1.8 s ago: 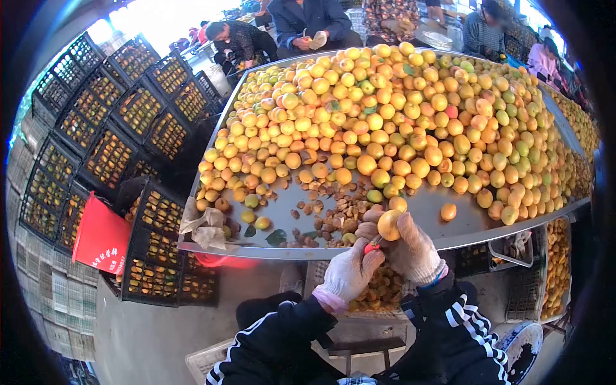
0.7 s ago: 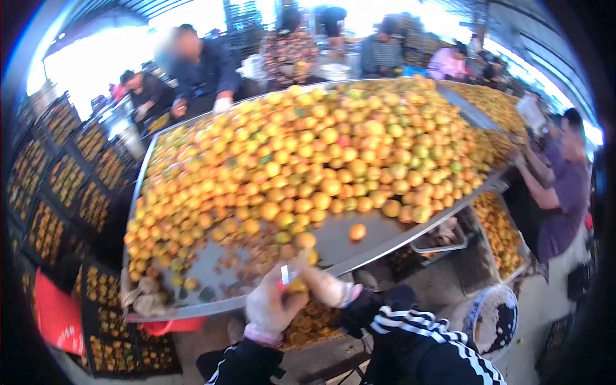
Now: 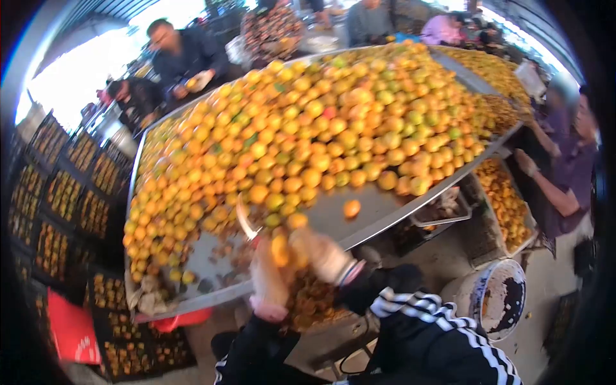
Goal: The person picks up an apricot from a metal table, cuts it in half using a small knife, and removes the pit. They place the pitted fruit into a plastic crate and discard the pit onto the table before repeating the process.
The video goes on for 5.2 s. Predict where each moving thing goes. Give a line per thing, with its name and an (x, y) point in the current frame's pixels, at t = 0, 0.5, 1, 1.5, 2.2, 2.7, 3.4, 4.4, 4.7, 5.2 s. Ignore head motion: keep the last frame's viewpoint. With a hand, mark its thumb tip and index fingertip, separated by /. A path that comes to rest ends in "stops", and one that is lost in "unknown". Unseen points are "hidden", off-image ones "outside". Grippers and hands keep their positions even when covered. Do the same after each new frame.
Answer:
small red-handled knife: (251, 234) (256, 260) (262, 282) (268, 285) (260, 279) (255, 256) (237, 258) (261, 252) (275, 248) (285, 251)
orange apricot: (287, 250) (300, 241) (295, 259) (296, 258) (298, 256) (285, 246) (275, 280) hidden hidden hidden
yellow apricot: (300, 238) (300, 238) (300, 238) (300, 238) (300, 238) (300, 238) (300, 238) (284, 236) (292, 232) (295, 223)
left hand: (266, 249)/(270, 245) (266, 275)/(274, 271) (270, 283)/(265, 268) (285, 290)/(285, 282) (286, 273)/(282, 260) (269, 250)/(272, 239) (249, 254)/(245, 245) (272, 269)/(275, 269) (276, 261)/(286, 269) (292, 265)/(287, 262)
right hand: (298, 244)/(290, 245) (312, 208)/(283, 243) (289, 231)/(280, 257) (289, 268)/(279, 262) (294, 233)/(288, 256) (294, 221)/(278, 246) (267, 276)/(265, 269) (286, 229)/(269, 221) (300, 220)/(276, 220) (309, 209)/(286, 209)

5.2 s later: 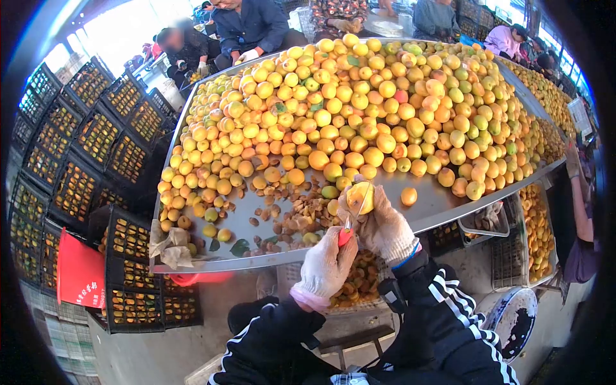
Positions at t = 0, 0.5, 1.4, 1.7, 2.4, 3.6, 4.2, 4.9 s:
small red-handled knife: (347, 225) (346, 223) (337, 232) (332, 238) (333, 236) (325, 225) stops
yellow apricot: (360, 198) (357, 204) (353, 214) (346, 226) (349, 225) (353, 224) (357, 227) hidden
left hand: (352, 241)/(346, 238) (346, 238)/(336, 235) (333, 244)/(321, 239) (329, 247)/(320, 240) (330, 247)/(321, 241) (333, 246)/(331, 245) (320, 241)/(309, 239) (334, 245)/(338, 246)
right hand: (382, 187)/(356, 182) (379, 200)/(354, 189) (340, 230)/(346, 201) (343, 236)/(337, 220) (344, 233)/(337, 215) (357, 226)/(326, 207) (364, 233)/(328, 212) (363, 201)/(331, 197)

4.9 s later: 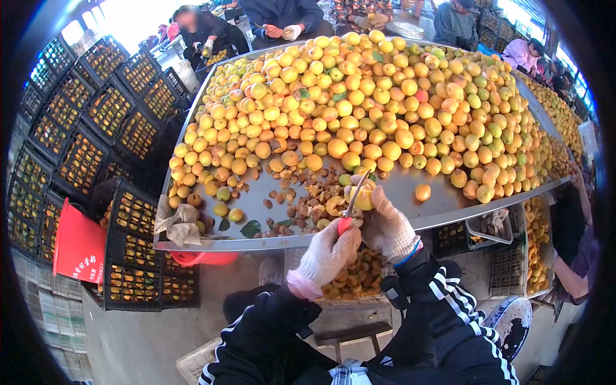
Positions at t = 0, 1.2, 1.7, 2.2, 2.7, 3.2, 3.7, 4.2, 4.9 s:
small red-handled knife: (348, 214) (362, 222) (361, 219) (360, 219) (362, 215) (366, 230) stops
greenish-yellow apricot: (364, 197) (379, 202) (379, 202) (372, 211) (379, 200) (389, 205) (389, 207) (386, 205) (387, 210)
left hand: (353, 230)/(357, 232) (364, 233)/(359, 235) (363, 233)/(365, 236) (360, 231)/(364, 235) (367, 232)/(372, 243) (370, 239)/(363, 239) (369, 242)/(365, 241) (375, 240)/(374, 240) (375, 241)/(365, 237)
right hand: (387, 188)/(355, 182) (411, 175)/(360, 189) (400, 176)/(364, 185) (384, 186)/(359, 192) (399, 173)/(362, 183) (428, 176)/(369, 195) (426, 179)/(372, 193) (408, 175)/(378, 174) (421, 173)/(372, 188)

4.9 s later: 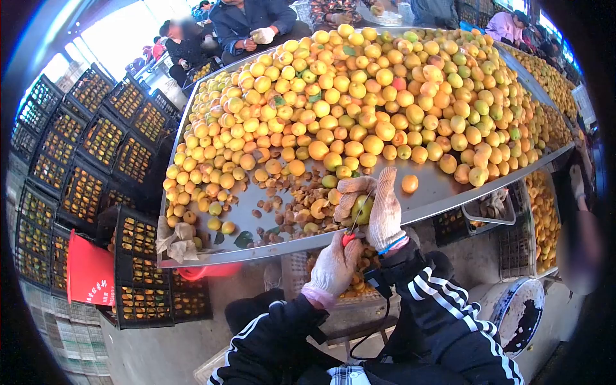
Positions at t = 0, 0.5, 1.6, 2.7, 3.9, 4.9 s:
small red-handled knife: (351, 231) (341, 229) (336, 227) (305, 216) (328, 226) (324, 237)
greenish-yellow apricot: (363, 210) (353, 207) (343, 207) (346, 206) hidden hidden
left hand: (357, 242)/(349, 238) (348, 241)/(341, 236) (339, 238)/(335, 240) (322, 234)/(319, 225) (337, 234)/(328, 219) (335, 249)/(323, 231)
right hand: (394, 167)/(346, 189) (388, 176)/(330, 197) (348, 200)/(334, 188) (359, 186)/(337, 192) (331, 233)/(328, 221) (332, 232)/(325, 233)

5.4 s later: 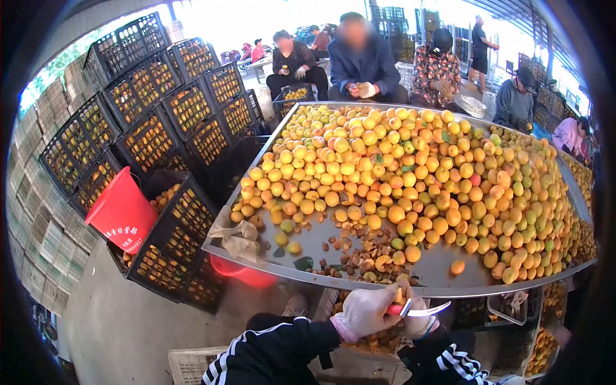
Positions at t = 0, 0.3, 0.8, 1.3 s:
small red-handled knife: (406, 310) (375, 254) (392, 262) (393, 267)
greenish-yellow apricot: (398, 295) (396, 280) hidden hidden
left hand: (401, 307)/(396, 294) (384, 269)/(392, 269) (398, 276)/(399, 268) (398, 278)/(400, 272)
right hand: (402, 286)/(388, 288) (400, 276)/(385, 278) (407, 268)/(392, 265) (405, 267)/(386, 270)

